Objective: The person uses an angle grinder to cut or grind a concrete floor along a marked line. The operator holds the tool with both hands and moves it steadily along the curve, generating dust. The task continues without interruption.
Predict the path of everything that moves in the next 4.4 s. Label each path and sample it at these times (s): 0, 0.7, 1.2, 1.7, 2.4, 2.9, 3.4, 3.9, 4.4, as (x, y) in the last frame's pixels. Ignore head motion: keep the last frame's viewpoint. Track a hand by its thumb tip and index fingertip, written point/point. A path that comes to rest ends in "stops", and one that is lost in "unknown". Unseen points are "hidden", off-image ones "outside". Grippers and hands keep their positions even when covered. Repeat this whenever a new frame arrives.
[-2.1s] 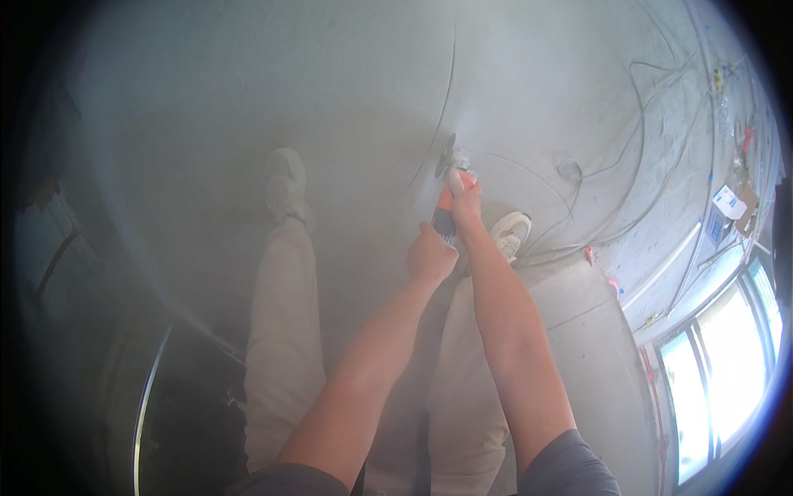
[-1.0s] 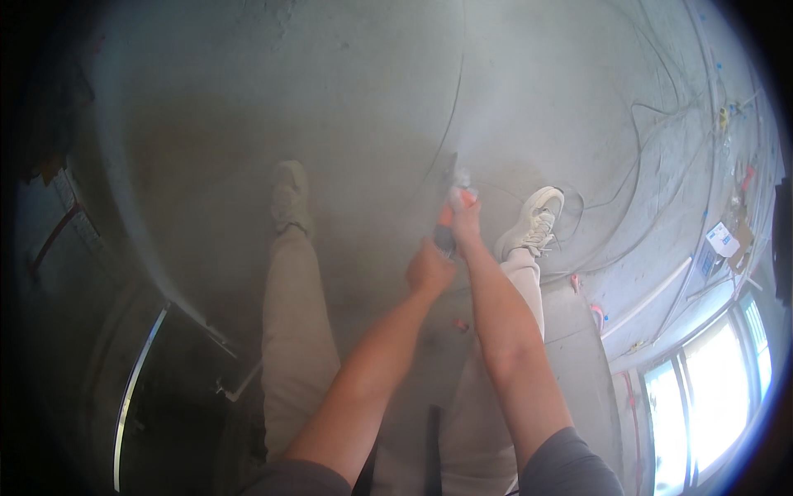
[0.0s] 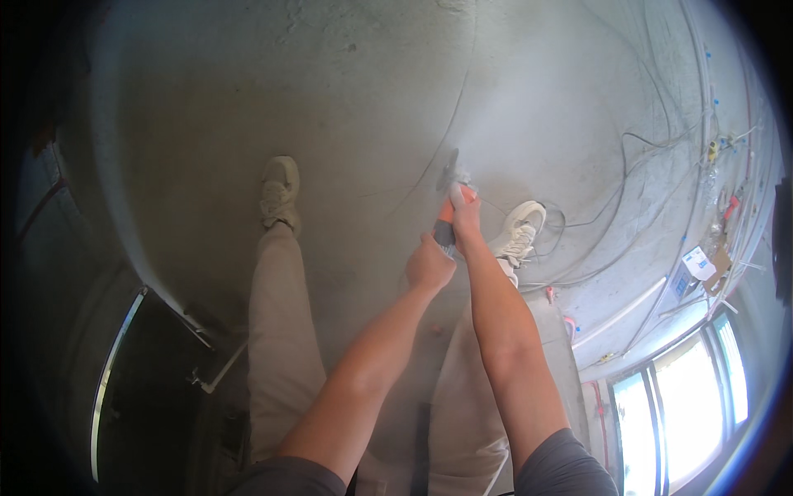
orange and black angle grinder: (452, 205) (460, 195) (468, 180) (473, 178) (478, 168) (483, 161) (489, 156) (493, 152) (487, 161)
left hand: (447, 256)/(428, 241) (454, 249)/(437, 232) (463, 237)/(446, 221) (468, 232)/(452, 220) (478, 225)/(456, 207) (485, 218)/(464, 201) (490, 211)/(473, 201) (497, 207)/(479, 198) (489, 219)/(471, 205)
right hand: (454, 186)/(463, 193) (461, 176)/(470, 182) (469, 161)/(477, 166) (471, 157)/(478, 162) (478, 147)/(483, 153) (482, 138)/(485, 143) (485, 133)/(485, 139) (490, 129)/(486, 135) (485, 139)/(480, 146)

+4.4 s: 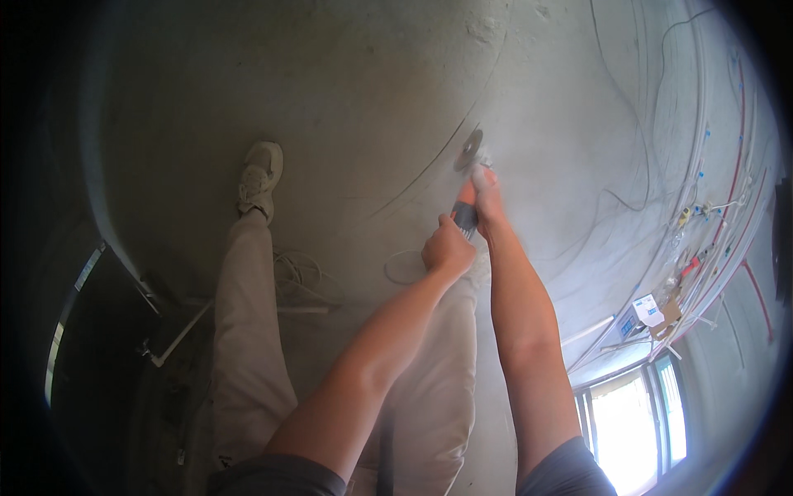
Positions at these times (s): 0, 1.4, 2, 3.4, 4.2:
orange and black angle grinder: (471, 187) (487, 169) (479, 175) (459, 196) (441, 231)
left hand: (461, 242)/(447, 226) (475, 222)/(460, 209) (469, 228)/(454, 216) (446, 250)/(433, 237) (388, 321)/(383, 316)
right hand: (475, 166)/(468, 171) (489, 145)/(485, 148) (484, 152)/(480, 156) (463, 177)/(457, 182) (453, 211)/(452, 210)

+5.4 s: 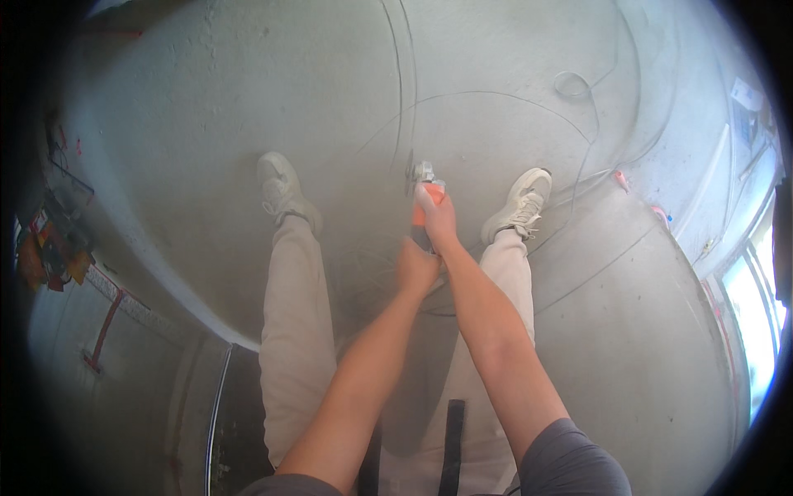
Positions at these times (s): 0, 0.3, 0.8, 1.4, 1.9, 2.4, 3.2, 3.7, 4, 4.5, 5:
orange and black angle grinder: (424, 206) (424, 194) (422, 207) (429, 198) (429, 192) (435, 186) (430, 190) (429, 195) (432, 186) (428, 196) (440, 165)
left hand: (445, 247)/(417, 246) (446, 237)/(416, 236) (436, 253)/(408, 242) (441, 247)/(415, 242) (436, 244)/(416, 238) (445, 235)/(423, 231) (436, 243)/(417, 233) (440, 244)/(420, 236) (449, 231)/(425, 228) (436, 249)/(417, 239) (451, 222)/(427, 209)
right hand: (421, 188)/(422, 190) (422, 176)/(428, 182) (419, 190)/(425, 193) (426, 184)/(429, 188) (428, 176)/(433, 180) (436, 169)/(438, 175) (433, 174)/(440, 179) (426, 177)/(429, 182) (431, 170)/(430, 177) (427, 180)/(435, 184) (439, 149)/(444, 156)

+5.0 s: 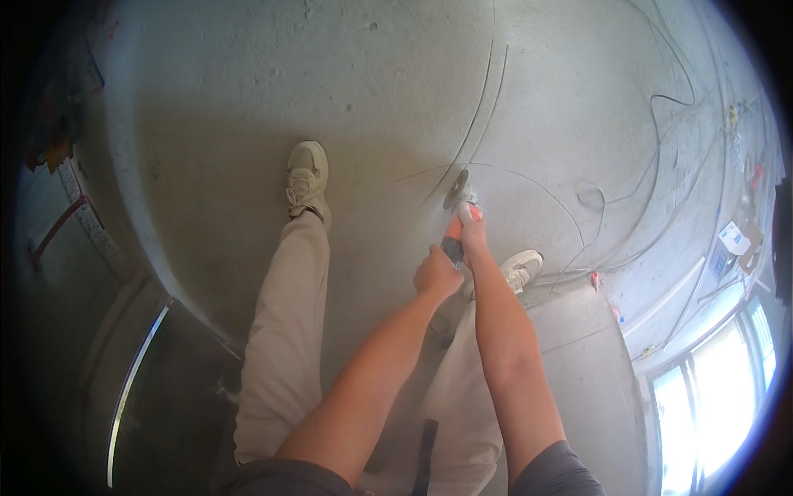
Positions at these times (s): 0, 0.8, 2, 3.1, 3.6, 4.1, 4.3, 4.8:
orange and black angle grinder: (460, 219) (442, 237) (459, 217) (472, 207) (472, 209) (459, 223) (477, 205) (482, 201)
left hand: (455, 273)/(435, 253) (436, 286)/(422, 269) (456, 267)/(438, 251) (466, 258)/(450, 243) (467, 260)/(451, 245) (452, 273)/(437, 256) (469, 257)/(454, 242) (474, 254)/(460, 237)
right hand: (463, 204)/(461, 210) (447, 221)/(448, 226) (461, 201)/(460, 205) (476, 190)/(474, 195) (475, 191)/(471, 197) (464, 207)/(463, 211) (478, 188)/(479, 195) (483, 184)/(482, 191)

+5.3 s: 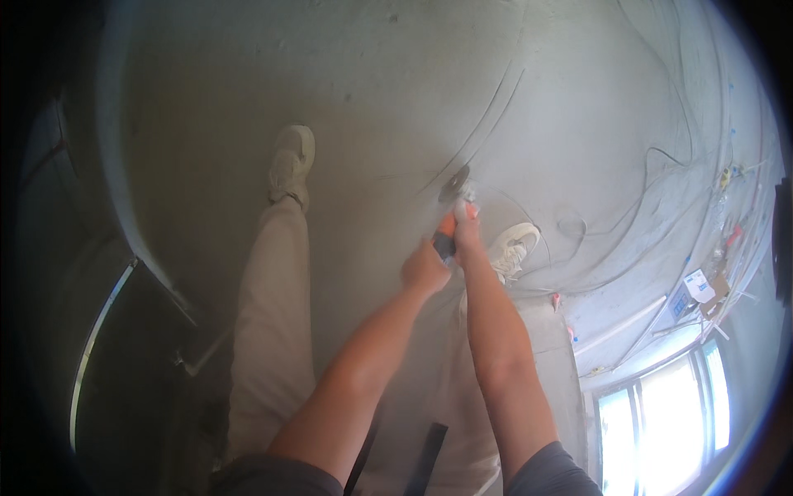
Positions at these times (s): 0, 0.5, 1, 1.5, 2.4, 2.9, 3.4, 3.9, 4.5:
orange and black angle grinder: (454, 216) (459, 209) (465, 207) (474, 197) (482, 189) (482, 189) (490, 181) (494, 176) (479, 195)
left hand: (440, 266)/(427, 247) (446, 260)/(433, 243) (455, 254)/(441, 240) (465, 248)/(450, 232) (474, 239)/(458, 222) unknown
right hand: (457, 203)/(453, 207) (462, 195)/(462, 200) (470, 189)/(464, 194) (478, 179)/(471, 184) (486, 170)/(479, 175) (486, 170)/(479, 176) (494, 163)/(488, 167) (498, 157)/(492, 162) (482, 178)/(476, 182)

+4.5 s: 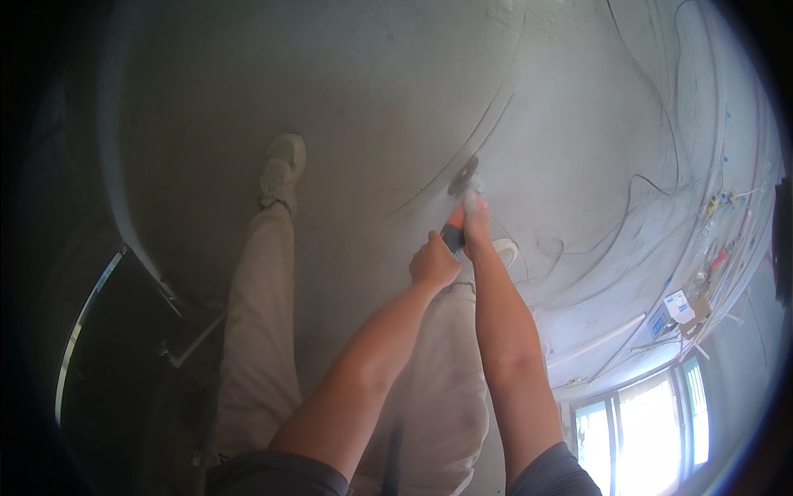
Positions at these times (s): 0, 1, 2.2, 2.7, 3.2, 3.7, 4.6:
orange and black angle grinder: (461, 210) (458, 206) (481, 189) (477, 190) (479, 189) (486, 179) (514, 149)
left hand: (447, 260)/(435, 242) (448, 255)/(431, 239) (472, 240)/(457, 223) (466, 247)/(453, 228) (467, 242)/(454, 223) (476, 234)/(461, 217) (506, 208)/(489, 194)
right hand: (465, 194)/(460, 196) (465, 192)/(465, 193) (488, 170)/(480, 174) (482, 173)/(477, 173) (485, 174)/(478, 182) (491, 163)/(482, 164) (515, 134)/(508, 142)

